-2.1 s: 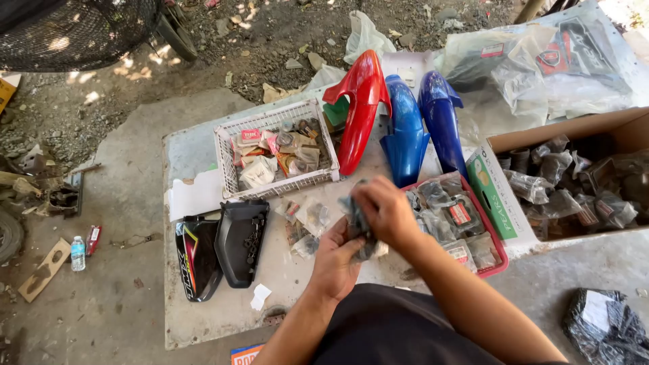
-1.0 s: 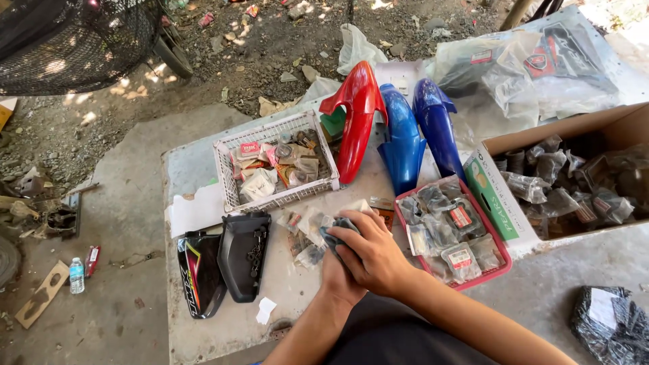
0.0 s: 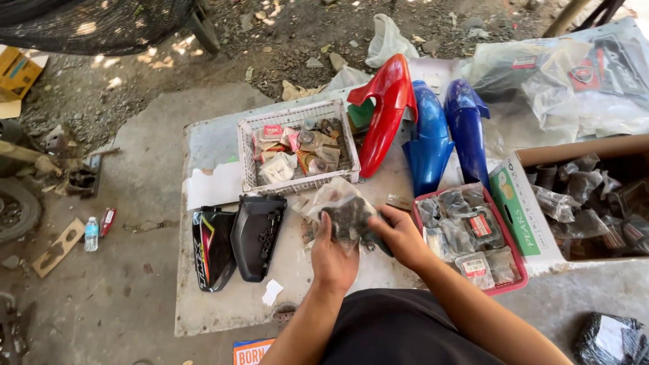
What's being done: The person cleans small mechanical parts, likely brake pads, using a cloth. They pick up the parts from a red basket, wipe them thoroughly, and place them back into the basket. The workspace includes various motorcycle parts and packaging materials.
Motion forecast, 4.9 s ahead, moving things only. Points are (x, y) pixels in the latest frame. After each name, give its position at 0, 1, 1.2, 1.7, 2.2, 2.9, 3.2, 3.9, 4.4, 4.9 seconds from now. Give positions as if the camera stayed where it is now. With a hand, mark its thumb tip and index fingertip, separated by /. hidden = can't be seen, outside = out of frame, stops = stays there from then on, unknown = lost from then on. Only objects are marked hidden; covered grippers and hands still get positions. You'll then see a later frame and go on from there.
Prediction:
grey-blue cloth: (377, 235) (328, 228) (363, 181) (358, 184) (372, 193) (425, 270) (490, 279) (483, 234) (477, 219) (480, 217)
clear bag of black rings: (343, 211) (334, 214) (362, 220) (369, 227) (356, 215) (397, 237) (449, 260) (447, 235) (455, 211) (455, 208)
left hand: (319, 210)/(341, 197) (364, 239)/(358, 214) (366, 242)/(361, 212) (362, 251)/(360, 213) (350, 240)/(345, 210) (386, 224)/(385, 225) (438, 247)/(435, 248) (446, 223)/(435, 216) (456, 209)/(449, 199) (457, 222)/(456, 201)
right hand: (369, 221)/(363, 217) (334, 229)/(327, 212) (370, 174)/(365, 173) (363, 182)/(358, 167) (381, 186)/(364, 174) (421, 250)/(418, 254) (482, 269)/(480, 267) (480, 229)/(477, 229) (480, 213)/(479, 214) (479, 214)/(480, 212)

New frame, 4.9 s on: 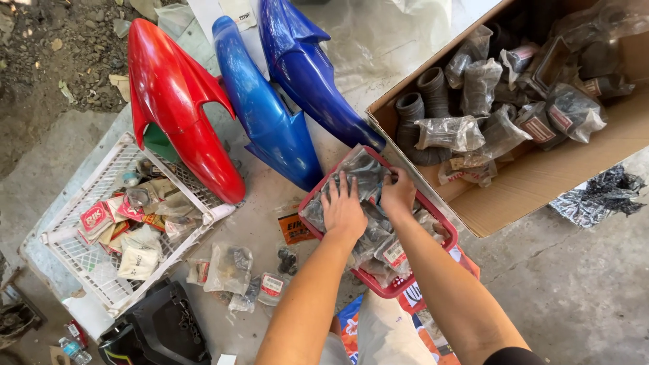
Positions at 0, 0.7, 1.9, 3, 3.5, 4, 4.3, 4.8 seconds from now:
grey-blue cloth: (389, 178) (373, 171) (284, 285) outside outside outside outside outside
clear bag of black rings: (361, 172) (357, 164) (389, 159) stops
clear bag of black rubber seals: (244, 297) (244, 297) (262, 297) outside outside outside outside outside
left hand: (361, 213)/(352, 179) (333, 236)/(314, 207) (262, 293)/(267, 290) outside outside outside outside outside
right hand: (386, 178)/(388, 170) (368, 172)/(363, 157) (268, 285)/(273, 272) outside outside outside outside outside

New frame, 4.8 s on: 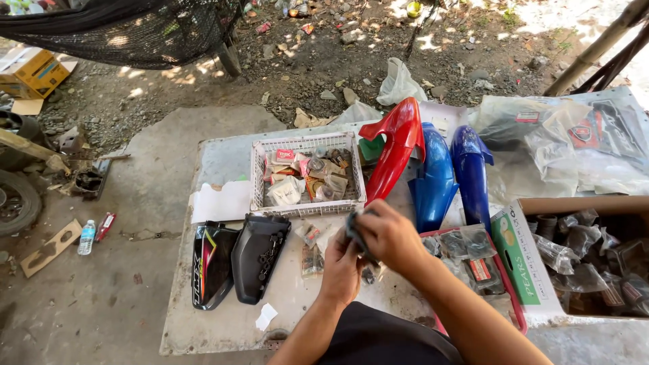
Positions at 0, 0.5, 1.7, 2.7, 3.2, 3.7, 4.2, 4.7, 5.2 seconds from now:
grey-blue cloth: (356, 232) (365, 216) (360, 230) (387, 230) (363, 232) (365, 229) (358, 216) (365, 236) (348, 242)
clear bag of black rubber seals: (340, 241) (355, 246) (344, 238) (345, 229) (342, 238) (342, 231) (356, 244) (351, 252) (343, 234)
left hand: (360, 238)/(367, 229) (353, 245)/(355, 225) (351, 237)/(348, 215) (351, 230)/(346, 227) (359, 240)/(365, 233) (375, 245)/(378, 236) (350, 241)/(364, 233) (329, 248)/(342, 252) (345, 243)/(348, 238)
right hand: (357, 228)/(356, 225) (365, 212)/(366, 209) (371, 230)/(366, 228) (395, 230)/(386, 234) (371, 241)/(366, 218) (367, 240)/(361, 228) (367, 226)/(355, 219) (381, 231)/(371, 223) (359, 261)/(344, 247)

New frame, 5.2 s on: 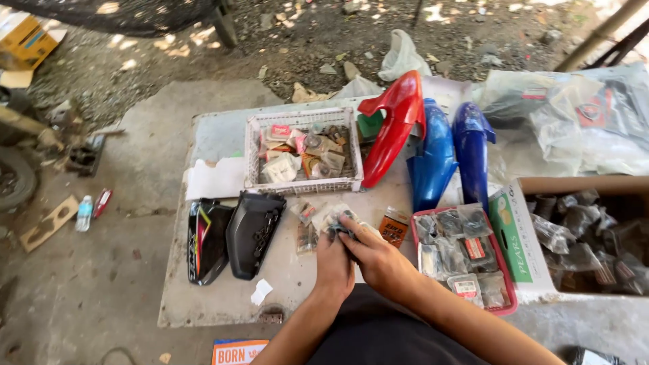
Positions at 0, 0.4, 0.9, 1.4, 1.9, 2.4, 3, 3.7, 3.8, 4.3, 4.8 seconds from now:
grey-blue cloth: (343, 229) (343, 216) (341, 223) (365, 216) (338, 230) (384, 198) (367, 206) (344, 218) (344, 221) (348, 229) (337, 227)
clear bag of black rubber seals: (339, 220) (342, 215) (346, 216) (354, 220) (336, 211) (365, 221) (350, 215) (330, 212) (331, 218) (334, 215) (329, 219)
left hand: (341, 229)/(344, 224) (345, 217)/(347, 214) (347, 231)/(352, 221) (341, 216)/(357, 211) (335, 227)/(347, 219) (337, 222)/(359, 212) (347, 207)/(354, 203) (317, 204)/(342, 202) (328, 211)/(346, 211) (327, 210)/(348, 211) (328, 217)/(339, 213)
right hand: (353, 249)/(338, 234) (345, 258)/(329, 226) (336, 252)/(334, 222) (373, 223)/(370, 200) (341, 243)/(334, 227) (384, 210)/(374, 198) (367, 212)/(370, 180) (350, 235)/(335, 214) (355, 237)/(334, 209) (355, 254)/(350, 238) (351, 249)/(334, 221)

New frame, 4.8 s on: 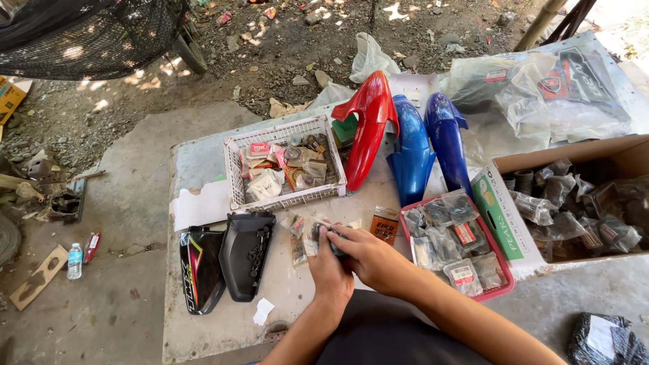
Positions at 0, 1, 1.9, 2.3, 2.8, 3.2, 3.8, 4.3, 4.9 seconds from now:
grey-blue cloth: (331, 239) (342, 227) (332, 227) (341, 228) (343, 234) (347, 231) (343, 227) (369, 197) (337, 233)
clear bag of black rubber seals: (322, 232) (325, 230) (328, 224) (327, 225) (329, 229) (333, 224) (319, 230) (335, 223) (332, 223)
left hand: (321, 231)/(331, 224) (319, 227)/(326, 222) (328, 227)/(334, 220) (330, 227)/(322, 214) (334, 232)/(334, 218) (338, 233)/(335, 213) (329, 239)/(322, 212) (303, 224)/(325, 201) (320, 224)/(339, 214)
right hand: (348, 259)/(326, 235) (350, 249)/(334, 240) (349, 256)/(337, 236) (348, 237)/(341, 233) (350, 246)/(353, 240) (351, 244)/(356, 236) (346, 245)/(335, 219) (373, 203)/(361, 187) (337, 245)/(321, 236)

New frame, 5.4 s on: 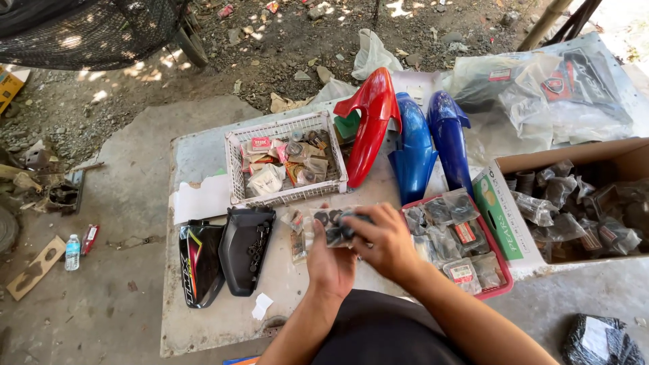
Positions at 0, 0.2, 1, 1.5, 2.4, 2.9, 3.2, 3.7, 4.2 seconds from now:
grey-blue cloth: (356, 226) (362, 220) (355, 228) (343, 234) (372, 217) (378, 232) (382, 229) (368, 258) (361, 215)
clear bag of black rubber seals: (334, 225) (338, 225) (345, 235) (336, 215) (328, 216) (328, 217) (341, 216) (338, 215) (361, 243)
left hand: (311, 221)/(335, 207) (313, 219)/(337, 205) (360, 240)/(368, 235) (320, 217)/(331, 200) (289, 207)/(305, 186) (294, 208)/(306, 190) (310, 209)/(322, 199) (350, 243)/(343, 205) (360, 273)/(362, 218)
right hand: (355, 234)/(345, 220) (361, 230)/(347, 215) (361, 234)/(341, 221) (350, 244)/(334, 234) (374, 221)/(363, 214) (381, 223)/(364, 211) (381, 221)/(375, 215) (366, 263)/(350, 250) (373, 222)/(355, 208)

